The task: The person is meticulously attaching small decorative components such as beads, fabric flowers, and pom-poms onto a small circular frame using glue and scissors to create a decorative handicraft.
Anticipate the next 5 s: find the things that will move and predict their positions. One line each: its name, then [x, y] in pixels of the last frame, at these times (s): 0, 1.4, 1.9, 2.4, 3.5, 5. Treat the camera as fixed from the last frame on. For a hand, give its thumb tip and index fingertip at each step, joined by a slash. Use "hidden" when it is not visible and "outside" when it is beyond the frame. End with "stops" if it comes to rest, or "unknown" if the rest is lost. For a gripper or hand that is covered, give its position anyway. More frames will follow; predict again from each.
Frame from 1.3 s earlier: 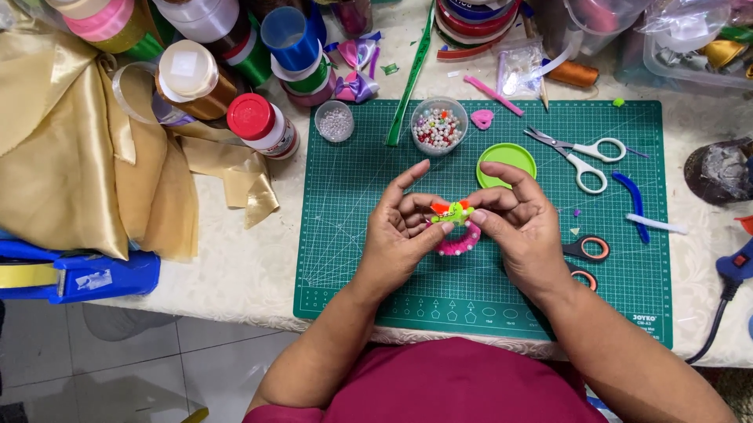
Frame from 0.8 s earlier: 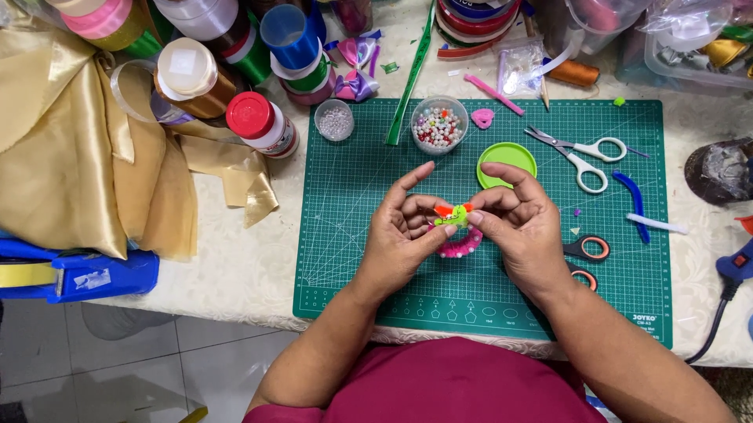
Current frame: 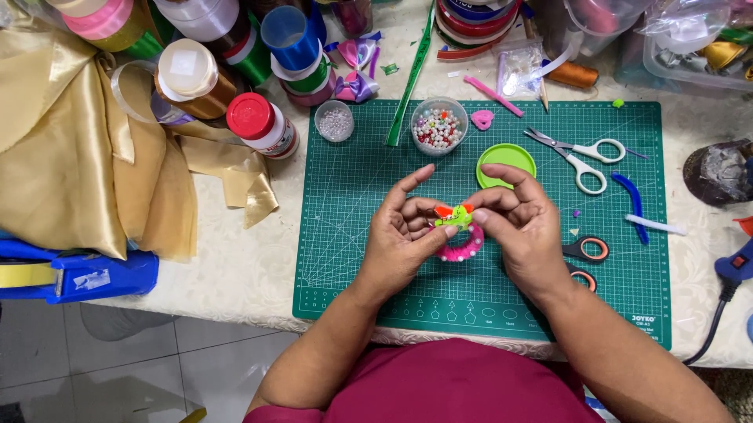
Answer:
right hand: [474, 216]/[485, 168] [468, 224]/[483, 172] [470, 222]/[486, 169] [470, 221]/[484, 171] [472, 216]/[485, 170] [475, 207]/[473, 210]

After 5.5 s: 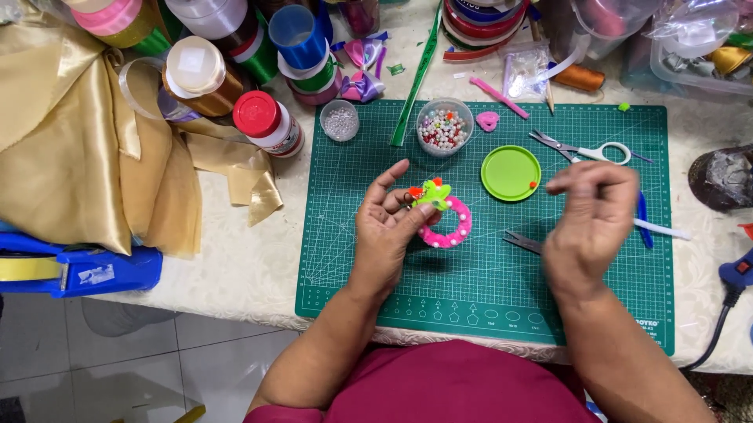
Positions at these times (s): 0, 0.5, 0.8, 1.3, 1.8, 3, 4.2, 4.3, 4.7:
pink beaded ring with green flower: [441, 214] [444, 214] [451, 219] [459, 220] [446, 215] [450, 205] [441, 205] [430, 207] [421, 193]
left hand: [429, 208]/[405, 163] [436, 211]/[406, 166] [450, 219]/[418, 169] [451, 220]/[422, 172] [433, 208]/[409, 167] [430, 214]/[424, 167] [418, 198]/[412, 175] [412, 199]/[403, 173] [372, 180]/[383, 158]
right hand: [585, 174]/[584, 179] [475, 214]/[472, 194] [468, 215]/[468, 205] [492, 203]/[488, 207] [514, 189]/[526, 181] [479, 207]/[470, 194] [480, 206]/[475, 187] [529, 174]/[534, 157] [592, 176]/[605, 153]

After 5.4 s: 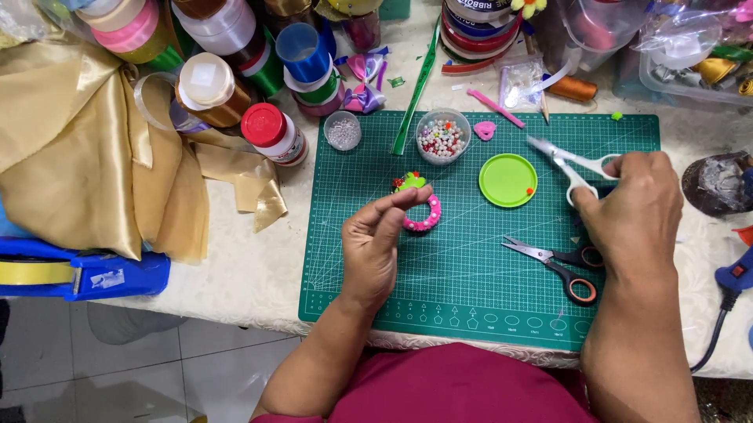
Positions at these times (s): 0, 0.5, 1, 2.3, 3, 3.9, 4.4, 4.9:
white-handled scissors: [573, 168] [490, 219] [487, 220] [486, 218] [508, 201] [481, 222] stops
left hand: [403, 209]/[414, 192] [429, 206]/[435, 202] [431, 206]/[433, 199] [427, 204]/[429, 200] [415, 196]/[430, 189] [421, 196]/[407, 171] stops
right hand: [580, 188]/[611, 171] [499, 234]/[524, 220] [494, 228]/[519, 223] [492, 225]/[517, 222] [513, 218]/[529, 222] [492, 246]/[508, 240] [491, 243]/[508, 239] [495, 240]/[507, 238]

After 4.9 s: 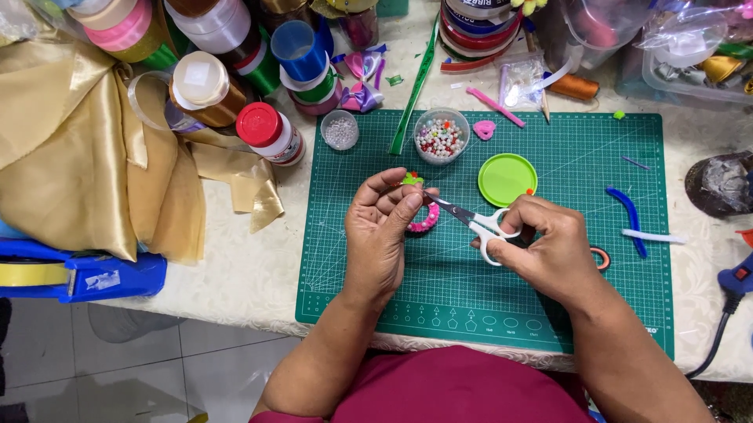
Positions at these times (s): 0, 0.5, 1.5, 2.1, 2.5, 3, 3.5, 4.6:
white-handled scissors: [479, 223] [487, 220] [573, 175] stops
left hand: [418, 196]/[402, 171] [406, 192]/[402, 169] [391, 242]/[464, 165] [439, 268]/[489, 197] [444, 271]/[488, 200] [447, 272]/[485, 200] [451, 266]/[489, 202] [460, 262]/[493, 201]
right hand: [493, 241]/[506, 239] [496, 238]/[509, 240] [578, 190]/[612, 156] [457, 269]/[452, 257] [459, 274]/[454, 261] [452, 266]/[450, 268] [453, 265]/[455, 263] [464, 252]/[463, 256]

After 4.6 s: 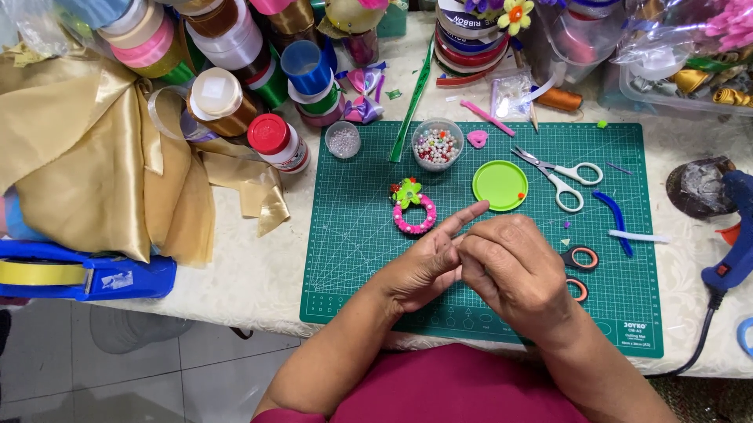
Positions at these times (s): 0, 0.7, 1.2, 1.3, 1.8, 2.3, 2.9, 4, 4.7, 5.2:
left hand: [454, 255]/[486, 203] [398, 207]/[411, 209] [452, 225]/[459, 219] [456, 226]/[464, 220] [462, 231]/[466, 225] [454, 222]/[461, 218] [454, 221]/[460, 219] [453, 228]/[453, 227] [449, 221]/[457, 220] [445, 217]/[453, 210]
right hand: [457, 242]/[456, 247] [492, 223]/[482, 225] [485, 222]/[475, 222] [483, 224]/[472, 222] [482, 222]/[472, 222] [479, 223]/[469, 222] [475, 221]/[465, 222] [494, 213]/[482, 210] [484, 217]/[484, 221] [504, 212]/[487, 205]

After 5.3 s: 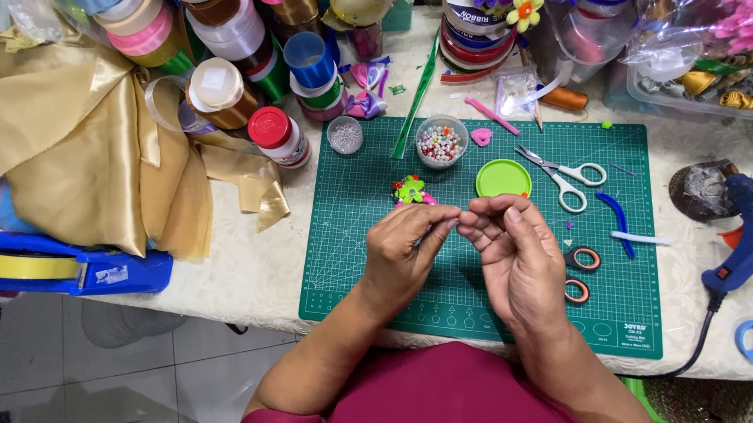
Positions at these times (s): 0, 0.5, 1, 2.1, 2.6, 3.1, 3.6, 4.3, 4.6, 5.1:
left hand: [453, 216]/[459, 211] [455, 203]/[454, 209] [449, 189]/[451, 203] [451, 216]/[456, 210] [451, 214]/[455, 214] [440, 207]/[440, 219] [434, 223]/[434, 230] [497, 285]/[478, 281] [483, 277]/[481, 287] [479, 292]/[474, 257]
right hand: [512, 213]/[494, 204] [513, 216]/[494, 207] [511, 219]/[495, 208] [522, 224]/[502, 209] [517, 222]/[495, 209] [523, 212]/[489, 199] [584, 231]/[505, 206] [573, 285]/[502, 229] [540, 320]/[475, 245] [614, 274]/[530, 220]

